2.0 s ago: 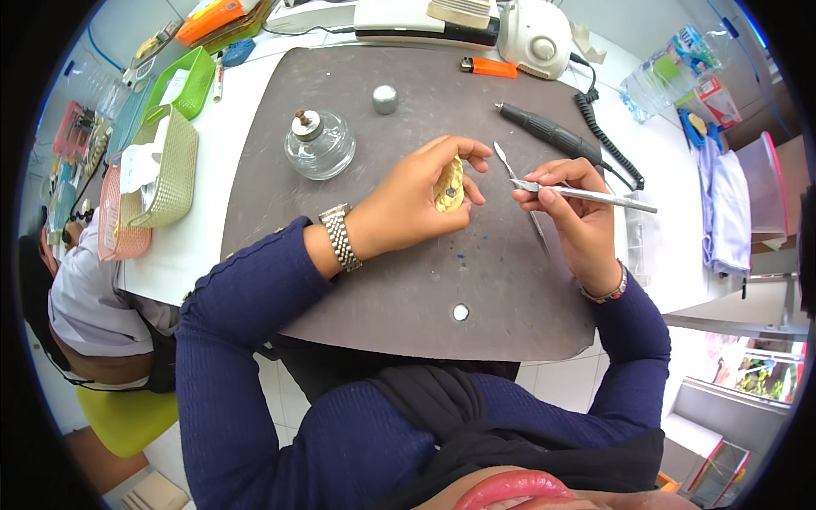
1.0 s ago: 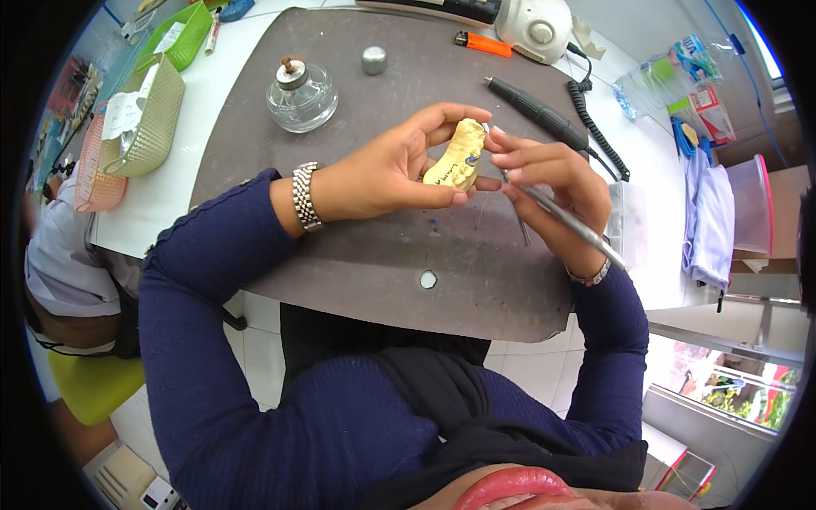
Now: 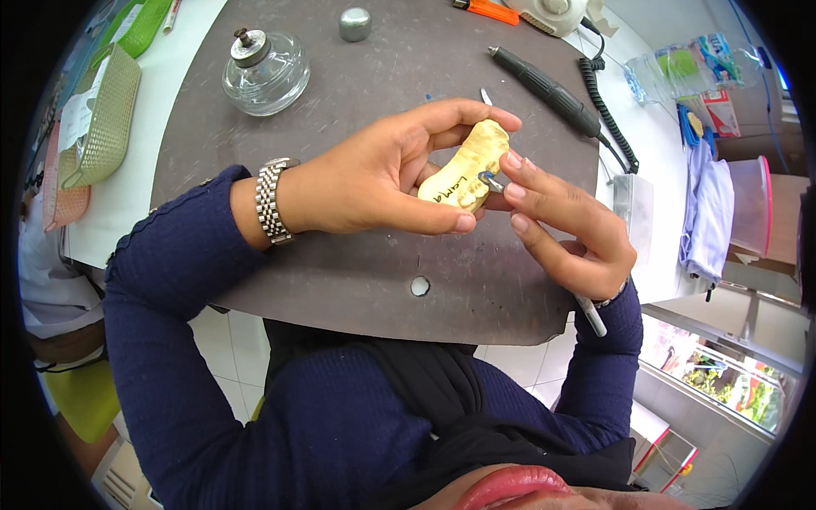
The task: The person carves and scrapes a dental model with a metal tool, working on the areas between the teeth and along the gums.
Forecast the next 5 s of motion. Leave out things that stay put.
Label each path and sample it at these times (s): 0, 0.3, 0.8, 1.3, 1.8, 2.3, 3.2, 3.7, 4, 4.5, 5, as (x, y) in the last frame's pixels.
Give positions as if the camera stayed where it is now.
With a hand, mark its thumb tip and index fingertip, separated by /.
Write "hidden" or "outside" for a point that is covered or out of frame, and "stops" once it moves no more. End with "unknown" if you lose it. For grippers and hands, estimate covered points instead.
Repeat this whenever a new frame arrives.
yellow dental model: (469, 167) (469, 165) (473, 167) (471, 164) (474, 174) (479, 189) (472, 177) (470, 175) (466, 173) (466, 163) (472, 170)
metal craft knife: (580, 300) (576, 306) (568, 308) (572, 255) (575, 257) (572, 262) (574, 274) (568, 270) (566, 261) (575, 226) (581, 247)
left hand: (471, 233)/(514, 127) (471, 231)/(513, 122) (473, 231)/(515, 124) (468, 226)/(514, 124) (475, 230)/(521, 131) (473, 227)/(512, 146) (461, 233)/(512, 135) (461, 226)/(509, 133) (455, 220)/(502, 131) (455, 209)/(499, 121) (475, 216)/(511, 132)
right hand: (518, 228)/(511, 190) (517, 225)/(512, 186) (515, 223)/(513, 188) (515, 215)/(520, 211) (525, 228)/(530, 223) (524, 241)/(531, 231) (514, 239)/(513, 223) (510, 240)/(511, 224) (505, 229)/(515, 215) (512, 212)/(532, 196) (516, 223)/(534, 210)

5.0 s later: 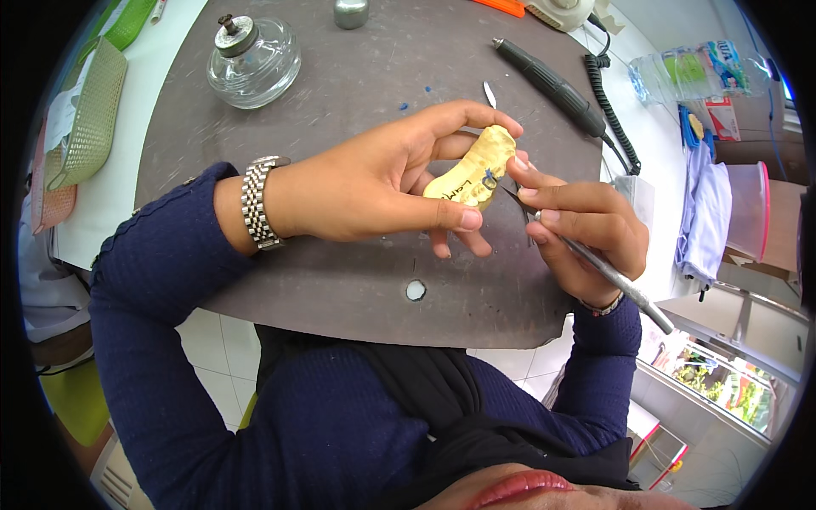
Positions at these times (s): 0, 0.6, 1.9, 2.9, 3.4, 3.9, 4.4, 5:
yellow dental model: (476, 170) (479, 184) (479, 199) (463, 133) (478, 155) (490, 183) (487, 184) (492, 178)
metal craft knife: (587, 255) (580, 269) (582, 262) (606, 198) (628, 184) (598, 236) (594, 244) (603, 244)
left hand: (478, 220)/(517, 130) (477, 234)/(517, 145) (474, 257)/(522, 157) (470, 200)/(502, 67) (469, 230)/(516, 97) (466, 252)/(529, 124) (460, 250)/(525, 123) (464, 231)/(542, 100)
right hand: (519, 227)/(541, 216) (511, 243)/(535, 227) (511, 243)/(533, 218) (574, 168)/(565, 173) (628, 164)/(599, 164) (539, 229)/(577, 213) (530, 235)/(566, 220) (535, 231)/(568, 218)

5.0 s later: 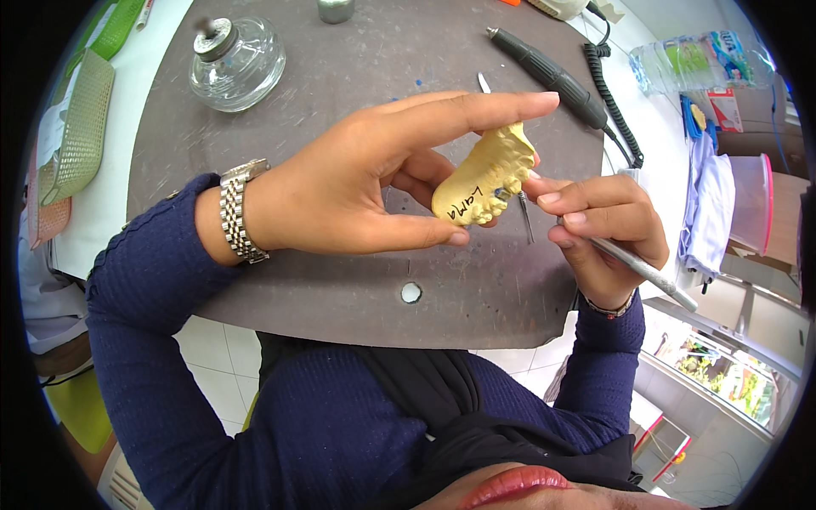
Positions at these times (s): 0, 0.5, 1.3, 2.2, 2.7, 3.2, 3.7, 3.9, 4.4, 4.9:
yellow dental model: (486, 176) (486, 180) (480, 184) (471, 193) (474, 177) (472, 182) (474, 179) (472, 184) stops
metal craft knife: (606, 246) (604, 252) (606, 219) (596, 216) (597, 207) (597, 215) (599, 204) (599, 214) stops
left hand: (458, 232)/(539, 91) (452, 249)/(526, 92) (452, 265)/(524, 96) (453, 274)/(533, 116) (459, 258)/(521, 93) (458, 265)/(522, 96) (458, 262)/(522, 91) (456, 263)/(528, 102) (452, 259)/(530, 111) (455, 256)/(533, 114)
right hand: (534, 231)/(568, 218) (533, 237)/(559, 222) (542, 219)/(569, 201) (528, 214)/(550, 203) (542, 204)/(559, 188) (533, 210)/(554, 198) (541, 200)/(561, 185) (540, 206)/(561, 190) (534, 208)/(555, 193) (531, 210)/(552, 195)

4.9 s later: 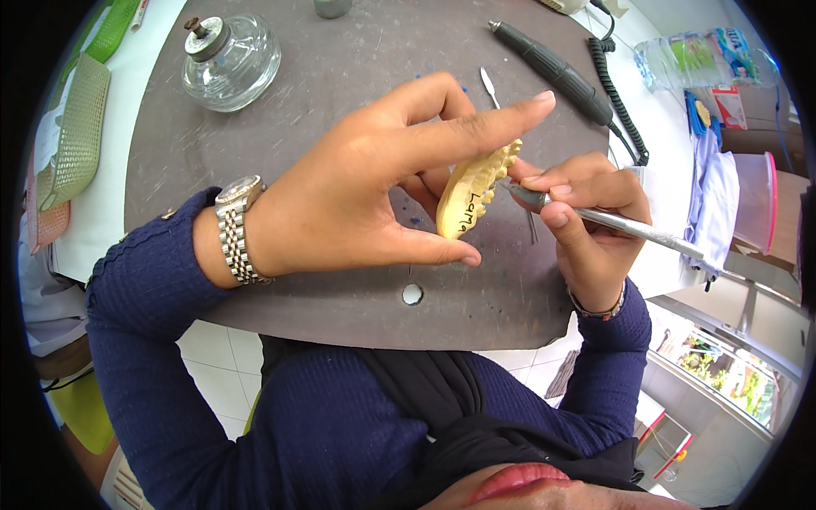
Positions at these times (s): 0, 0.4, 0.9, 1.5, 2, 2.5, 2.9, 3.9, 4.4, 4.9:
yellow dental model: (473, 189) (475, 188) (473, 185) (475, 183) (473, 181) (473, 181) (478, 170) (475, 174) (473, 178) (475, 183)
metal craft knife: (603, 218) (605, 220) (604, 222) (601, 218) (600, 220) (600, 218) (613, 210) (606, 231) (596, 256) (599, 260)
left hand: (457, 258)/(538, 112) (458, 260)/(539, 108) (458, 258)/(533, 105) (459, 266)/(523, 98) (458, 268)/(521, 95) (462, 268)/(520, 93) (460, 245)/(512, 90) (458, 236)/(516, 101) (454, 237)/(524, 108) (458, 246)/(520, 110)
right hand: (536, 210)/(558, 196) (535, 214)/(557, 199) (531, 215)/(553, 204) (537, 211)/(559, 196) (536, 210)/(555, 199) (534, 214)/(553, 202) (555, 206)/(578, 194) (534, 227)/(565, 209) (521, 234)/(541, 220) (520, 241)/(552, 227)

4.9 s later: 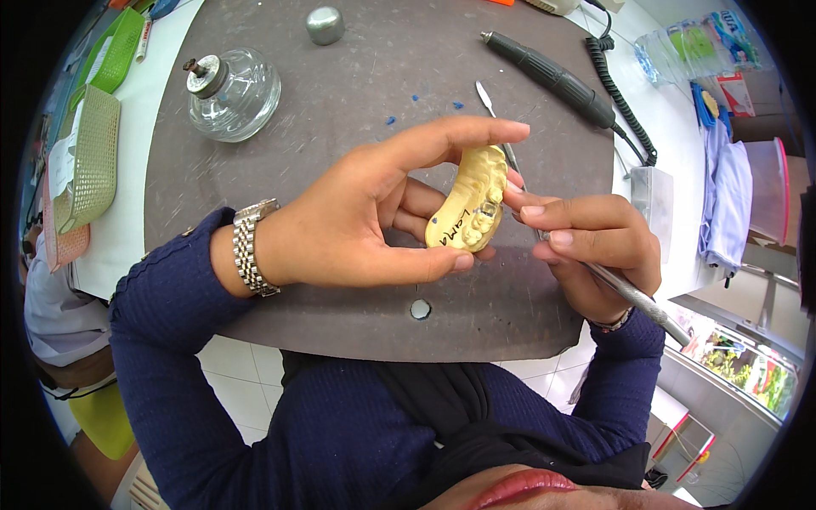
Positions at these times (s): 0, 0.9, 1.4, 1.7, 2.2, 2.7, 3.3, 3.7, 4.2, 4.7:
metal craft knife: (599, 270) (596, 262) (603, 255) (603, 266) (602, 263) (609, 245) (607, 227) (605, 233) stops
left hand: (458, 263)/(513, 124) (452, 257)/(511, 122) (459, 256)/(511, 141) (460, 258)/(516, 143) (456, 266)/(509, 143) stops
right hand: (522, 254)/(548, 241) (521, 245)/(534, 232) (527, 252)/(560, 232) (520, 254)/(551, 239) (520, 257)/(550, 237) (529, 245)/(557, 223) (537, 235)/(554, 215) (534, 240)/(553, 221) (539, 239)/(562, 220) (538, 246)/(563, 222)

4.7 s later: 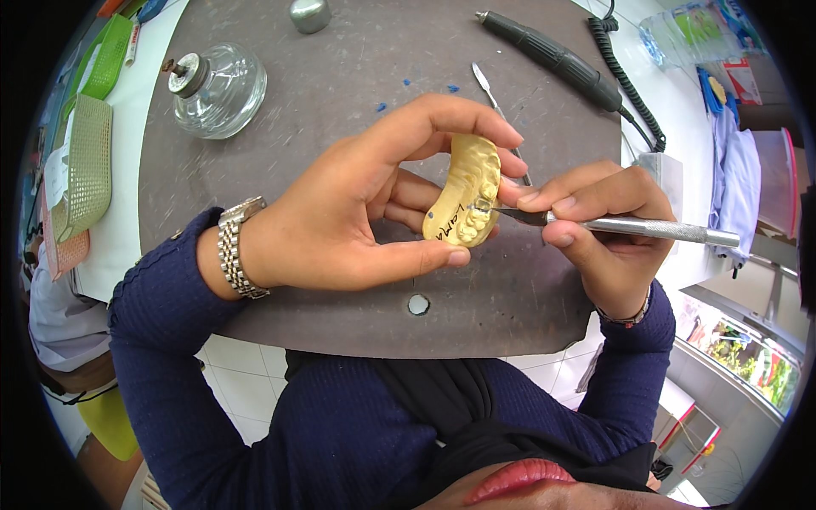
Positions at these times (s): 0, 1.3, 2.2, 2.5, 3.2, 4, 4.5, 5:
yellow dental model: (468, 191) (458, 181) (458, 172) (459, 179) (458, 174) (467, 188) (470, 195) (476, 204)
metal craft knife: (612, 224) (589, 179) (597, 180) (603, 191) (597, 192) (624, 228) (612, 248) (618, 270)
left hand: (454, 259)/(505, 125) (454, 228)/(488, 117) (454, 232)/(485, 106) (453, 228)/(490, 114) (462, 233)/(486, 105) (456, 259)/(497, 108) (455, 269)/(499, 111) (462, 277)/(511, 125)
right hand: (541, 238)/(567, 212) (538, 178)/(544, 173) (552, 176)/(555, 167) (547, 191)/(557, 181) (541, 188)/(552, 178) (549, 261)/(570, 204) (528, 258)/(554, 230) (524, 269)/(549, 242)

